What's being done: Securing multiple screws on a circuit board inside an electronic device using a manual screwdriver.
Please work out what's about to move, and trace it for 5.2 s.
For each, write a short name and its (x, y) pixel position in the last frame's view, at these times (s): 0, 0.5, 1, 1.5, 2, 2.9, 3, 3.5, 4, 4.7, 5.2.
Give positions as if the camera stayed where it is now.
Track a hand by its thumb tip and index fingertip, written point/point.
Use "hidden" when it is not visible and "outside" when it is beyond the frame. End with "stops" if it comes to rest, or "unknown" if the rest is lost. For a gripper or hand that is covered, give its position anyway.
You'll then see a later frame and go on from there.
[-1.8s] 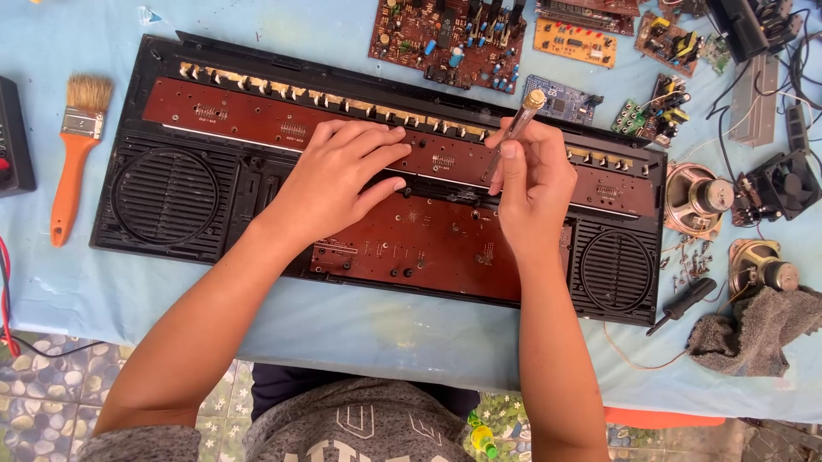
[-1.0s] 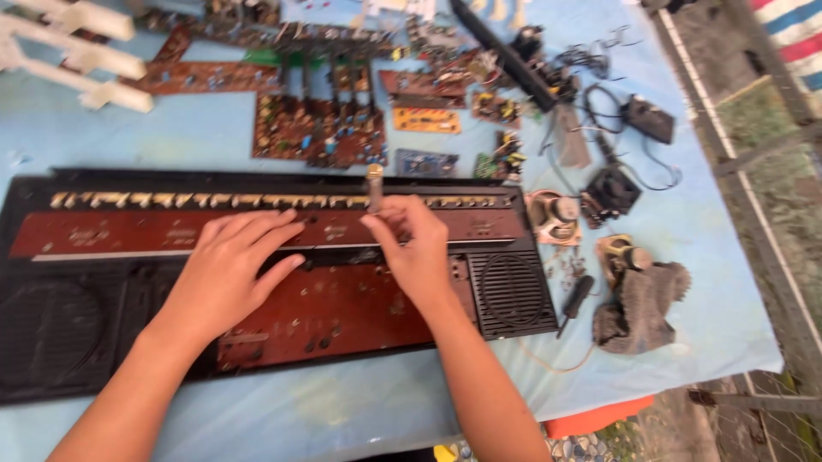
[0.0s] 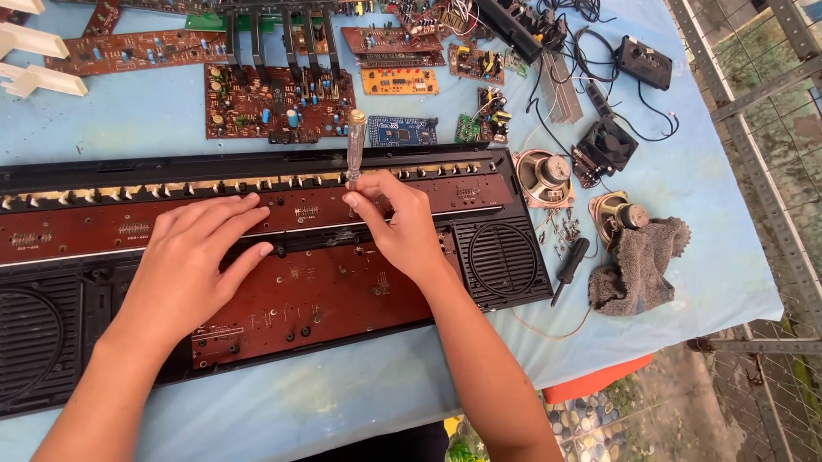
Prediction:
clear-handled screwdriver with brass cap: (355, 159) (360, 158) (370, 160) (367, 162) (366, 161) (365, 173) (363, 167) (368, 167) (363, 174) (357, 167) (357, 171)
right hand: (350, 198)/(354, 195) (354, 197)/(360, 188) (358, 193)/(358, 185) (355, 194)/(359, 187) (355, 194)/(362, 189) (346, 199)/(346, 196) (347, 196)/(341, 197) (352, 194)/(351, 195) (343, 200)/(354, 205) (348, 196)/(334, 195) (344, 199)/(330, 202)

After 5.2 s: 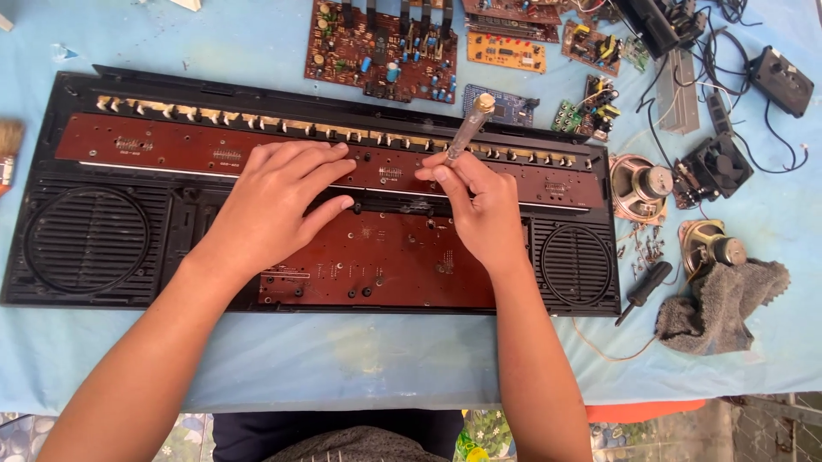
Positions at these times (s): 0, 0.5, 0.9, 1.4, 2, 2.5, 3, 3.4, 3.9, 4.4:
clear-handled screwdriver with brass cap: (460, 141) (468, 122) (538, 145) (502, 189) (568, 196) (559, 194) (569, 195) (565, 197) (573, 198) (560, 198)
right hand: (439, 168)/(424, 168) (443, 164)/(451, 139) (504, 153)/(517, 131) (530, 150)/(503, 161) (610, 145)/(583, 198) (584, 144)/(572, 190) (637, 145)/(604, 168) (636, 144)/(601, 165) (645, 144)/(608, 167) (620, 140)/(586, 164)

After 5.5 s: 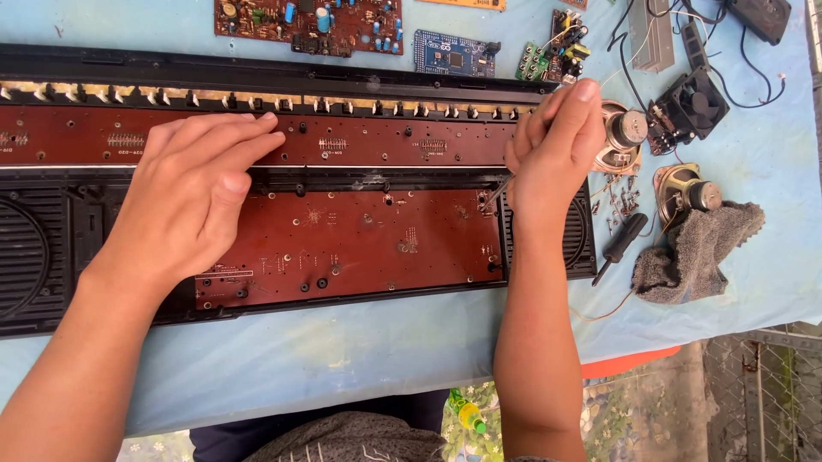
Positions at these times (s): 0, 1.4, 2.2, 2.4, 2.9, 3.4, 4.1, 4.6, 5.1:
clear-handled screwdriver with brass cap: (527, 164) hidden hidden hidden hidden hidden hidden hidden (323, 237)
left hand: (241, 175)/(280, 138) (304, 184)/(292, 136) (305, 183)/(293, 136) (305, 181)/(293, 134) (304, 181)/(294, 133) (305, 180)/(296, 135) (297, 173)/(295, 146) (296, 170)/(295, 145) (290, 169)/(292, 144)
right hand: (589, 88)/(548, 119) (399, 221)/(388, 237) (396, 226)/(383, 238) (393, 230)/(382, 239) (394, 233)/(384, 244) (393, 235)/(383, 245) (414, 221)/(387, 247) (412, 222)/(387, 247) (363, 222)/(354, 223)

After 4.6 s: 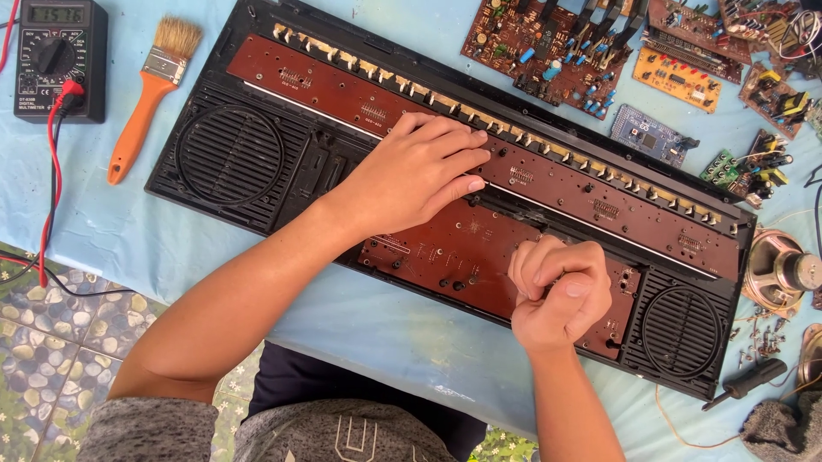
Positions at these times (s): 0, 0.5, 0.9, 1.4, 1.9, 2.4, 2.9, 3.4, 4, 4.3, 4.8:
clear-handled screwdriver with brass cap: hidden (502, 252) (503, 241) (597, 221) (699, 178) (607, 238) (605, 292) (593, 280) (589, 276) (588, 279) (666, 265)
right hand: (587, 273)/(540, 283) (550, 255)/(534, 252) (544, 230)/(530, 232) (679, 220)/(676, 244) (703, 217)/(710, 189) (611, 243)/(608, 225) (603, 292)/(602, 291) (582, 275)/(606, 294) (576, 276)/(602, 292) (579, 279)/(607, 299) (680, 274)/(631, 258)

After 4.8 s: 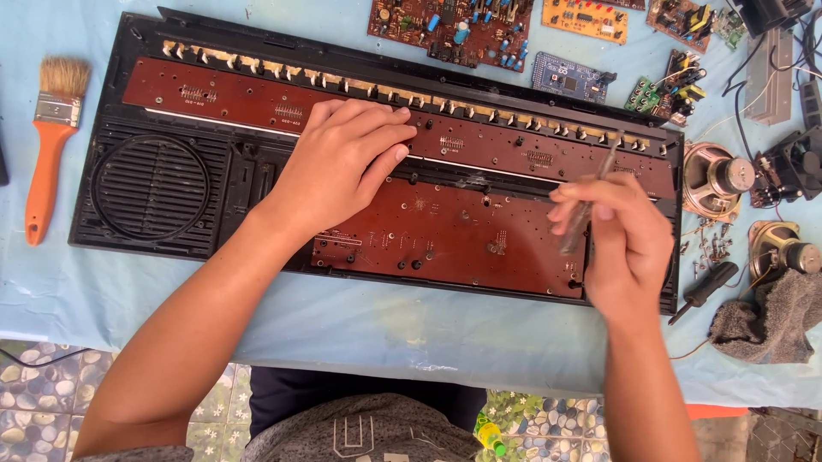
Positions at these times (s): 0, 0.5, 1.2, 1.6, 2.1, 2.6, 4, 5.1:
clear-handled screwdriver with brass cap: (591, 195) (575, 173) (499, 119) (475, 141) (469, 142) (472, 139) stops
right hand: (603, 200)/(560, 196) (546, 184)/(533, 188) (490, 85)/(482, 36) (463, 118)/(455, 101) (453, 126)/(443, 110) (452, 120)/(443, 103) (453, 112)/(445, 108) (451, 118)/(441, 112)

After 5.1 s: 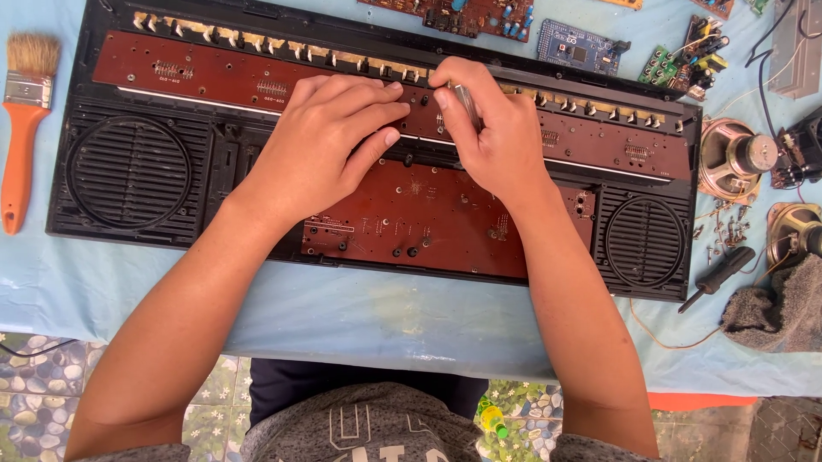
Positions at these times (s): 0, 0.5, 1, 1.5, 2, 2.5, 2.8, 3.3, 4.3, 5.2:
clear-handled screwdriver with brass cap: (474, 118) (453, 140) (466, 121) (459, 128) (457, 126) (535, 121) (571, 192) (555, 238) (547, 212) (540, 219)
left hand: (394, 134)/(407, 109) (392, 133)/(405, 115) (393, 132)/(405, 119) (395, 132)/(406, 110) (394, 131)/(407, 109) (395, 132)/(406, 109) (395, 134)/(406, 112) (399, 138)/(406, 112) (405, 159)/(411, 120) (405, 150)/(411, 111)
right hand: (446, 94)/(436, 88) (425, 120)/(402, 118) (437, 109)/(424, 84) (409, 134)/(419, 90) (437, 114)/(417, 87) (555, 75)/(555, 39) (565, 159)/(605, 163) (553, 253)/(545, 224) (546, 211)/(552, 221) (538, 225)/(554, 233)

